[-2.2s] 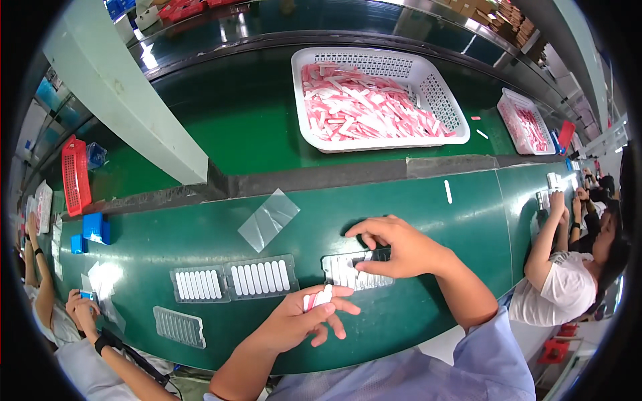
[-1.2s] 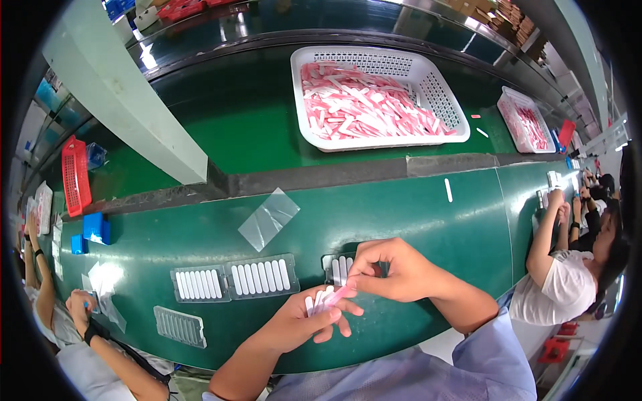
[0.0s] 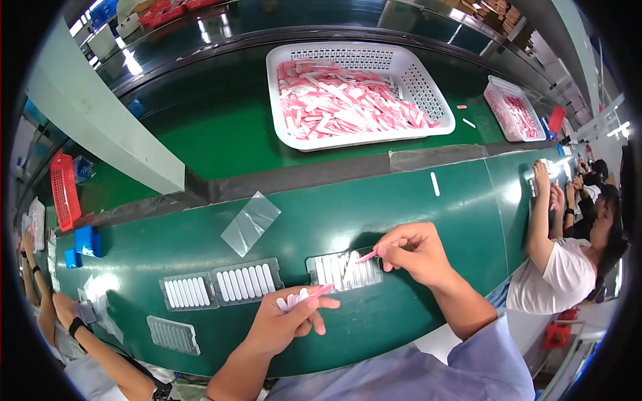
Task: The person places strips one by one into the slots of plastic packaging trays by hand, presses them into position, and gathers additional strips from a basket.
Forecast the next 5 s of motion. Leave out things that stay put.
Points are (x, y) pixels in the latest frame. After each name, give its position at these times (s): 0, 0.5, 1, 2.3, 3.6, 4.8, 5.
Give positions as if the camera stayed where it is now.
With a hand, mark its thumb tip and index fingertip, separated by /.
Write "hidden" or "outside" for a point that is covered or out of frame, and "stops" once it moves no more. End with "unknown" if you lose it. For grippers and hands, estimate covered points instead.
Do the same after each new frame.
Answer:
bunch of pink and white strips: (297, 299) (299, 299) (298, 299) (301, 298) (317, 324) (318, 297) (319, 307)
pink and white strip: (368, 257) (360, 259) (350, 266) hidden hidden hidden hidden
left hand: (314, 299)/(327, 287) (316, 300)/(329, 289) (316, 302)/(330, 290) (314, 312)/(330, 284) (340, 342)/(338, 297) (322, 305)/(330, 290) (318, 306)/(327, 293)
right hand: (380, 249)/(376, 253) (372, 255)/(370, 254) (347, 266)/(336, 247) (360, 269)/(349, 246) (320, 329)/(315, 323) (334, 288)/(321, 277) (328, 309)/(315, 298)

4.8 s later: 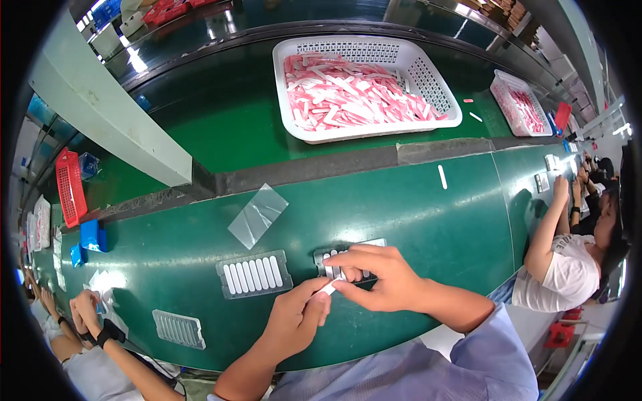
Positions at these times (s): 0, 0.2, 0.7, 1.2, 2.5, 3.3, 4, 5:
bunch of pink and white strips: (325, 291) (326, 301) (331, 304) (324, 298) (327, 295) (334, 295) (331, 299) hidden
pink and white strip: hidden hidden hidden hidden (375, 258) (383, 246) (387, 242) (381, 260)
left hand: (328, 298)/(337, 284) (324, 300)/(334, 286) (328, 297)/(346, 293) (316, 300)/(338, 300) (332, 304)/(340, 296) (339, 302)/(347, 296) (339, 296)/(342, 282) (348, 290)/(343, 260)
right hand: (341, 281)/(328, 269) (335, 302)/(322, 290) (336, 297)/(333, 293) (358, 298)/(328, 284) (381, 282)/(377, 266) (391, 249)/(392, 243) (400, 233)/(394, 237) (376, 281)/(369, 245)

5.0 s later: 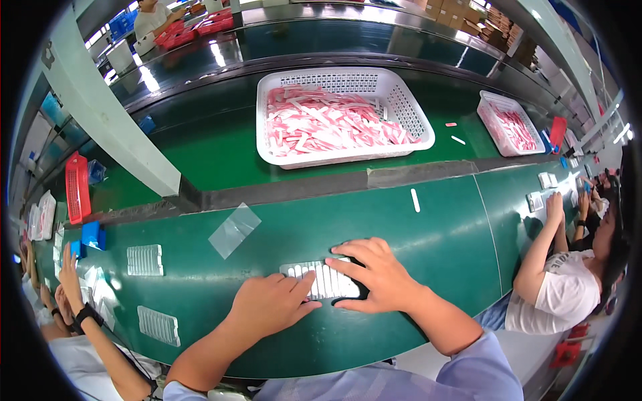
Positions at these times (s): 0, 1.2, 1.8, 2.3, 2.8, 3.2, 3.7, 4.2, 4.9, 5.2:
clear slotted tray with strips: (320, 281) (258, 288) (166, 305) stops
clear slotted plastic tray: (159, 326) (177, 333) (236, 353) (249, 329) (294, 273) (257, 284) (256, 275) stops
clear slotted plastic tray: (144, 260) (144, 260) (142, 261) (272, 271) (330, 252) (313, 268) (336, 257) stops
bunch of pink and white strips: hidden (157, 336) (224, 353) (244, 320) (292, 248) (256, 246) (273, 273) (277, 294) (238, 272) (233, 267)
left hand: (315, 306)/(312, 276) (176, 332)/(157, 331) (252, 361)/(219, 342) (265, 335)/(237, 305) (304, 281)/(291, 249) (252, 250)/(268, 244) (272, 280)/(289, 269) (281, 299)/(290, 289) (246, 273)/(258, 269) (241, 268)/(255, 267)
right hand: (341, 298)/(333, 262) (287, 306)/(268, 272) (163, 271)/(155, 253) (308, 280)/(283, 236) (373, 262)/(350, 227) (320, 285)/(305, 249) (288, 298)/(285, 275) (287, 299)/(287, 294) (269, 249)/(271, 254) (269, 247)/(268, 250)

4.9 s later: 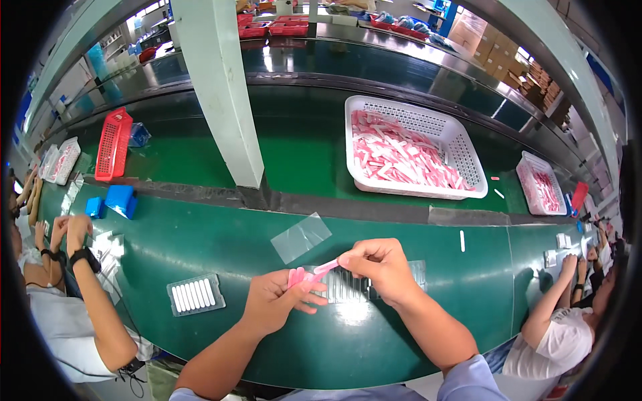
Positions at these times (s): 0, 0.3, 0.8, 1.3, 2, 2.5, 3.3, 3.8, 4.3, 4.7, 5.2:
bunch of pink and white strips: (299, 278) (296, 273) (284, 263) (290, 266) (284, 260) (305, 276) (301, 270) (282, 259) (292, 266) hidden hidden
pink and white strip: (327, 266) (326, 265) (335, 267) (325, 273) (312, 282) stops
pink and white strip: hidden hidden hidden hidden hidden hidden (329, 278) (317, 282) stops
pink and white strip: hidden hidden hidden hidden hidden hidden hidden hidden hidden (332, 273) (342, 263)
left hand: (310, 281)/(318, 279) (307, 275)/(317, 276) (291, 265)/(302, 264) (293, 265)/(304, 262) (288, 262)/(297, 255) (311, 280)/(324, 276) (304, 277)/(322, 282) (282, 260)/(297, 264) (291, 268)/(307, 277) (311, 290)/(316, 289) (316, 309)/(326, 295)
right hand: (342, 261)/(342, 267) (344, 259)/(341, 262) (340, 269)/(344, 271) (327, 281)/(326, 266) (325, 278)/(321, 256) (327, 274)/(319, 267) (340, 267)/(342, 268) (332, 289)/(338, 282) (328, 282)/(324, 267) (342, 268)/(340, 269) (353, 256)/(351, 259)

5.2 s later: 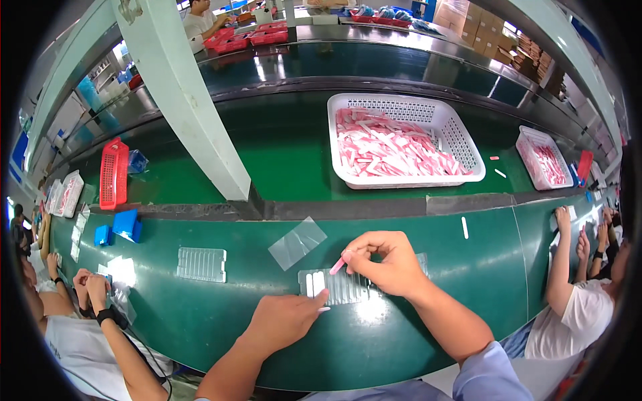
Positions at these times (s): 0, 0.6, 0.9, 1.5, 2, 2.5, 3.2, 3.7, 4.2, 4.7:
pink and white strip: (338, 266) (338, 278) (330, 286) stops
pink and white strip: (324, 309) (323, 309) (288, 283) (316, 315) (340, 258) (338, 283) stops
left hand: (320, 313)/(328, 297) (319, 313)/(332, 289) (298, 286)/(313, 275) (328, 324)/(330, 331) (321, 308)/(320, 280) (287, 300)/(295, 286) (282, 297)/(287, 303) (326, 322)/(323, 276) (240, 283)/(252, 251) (272, 302)/(289, 251)
right hand: (348, 257)/(346, 260) (336, 286)/(338, 278) (336, 286)/(329, 255) (323, 308)/(315, 302) (358, 245)/(354, 251) (344, 282)/(337, 254) (379, 273)/(380, 284) (379, 263)/(367, 252) outside/(304, 303) outside/(294, 366)

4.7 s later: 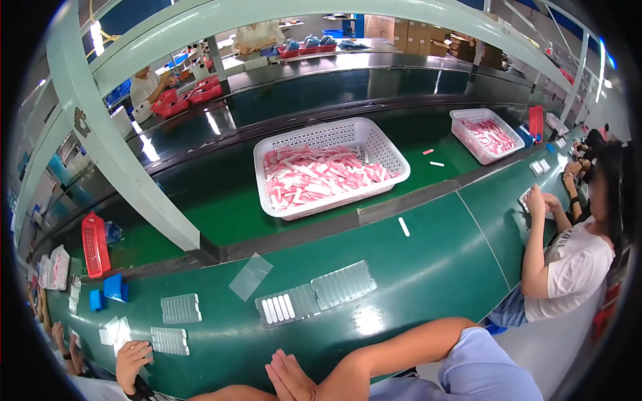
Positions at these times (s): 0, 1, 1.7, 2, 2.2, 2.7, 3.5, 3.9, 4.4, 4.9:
handful of pink and white strips: hidden hidden hidden hidden hidden (382, 184) (381, 185) (382, 191) (373, 151) (364, 170)
left hand: (231, 323)/(245, 283) (335, 164)/(332, 144) (366, 184)/(367, 154) (373, 199)/(377, 173) (373, 196)/(383, 173) (379, 196)/(388, 178) (380, 195)/(391, 183) (377, 198)/(387, 191) (382, 161)/(380, 165) (370, 185)/(356, 166)
right hand: outside/(277, 381) (433, 169)/(432, 177) (420, 170)/(424, 182) stops

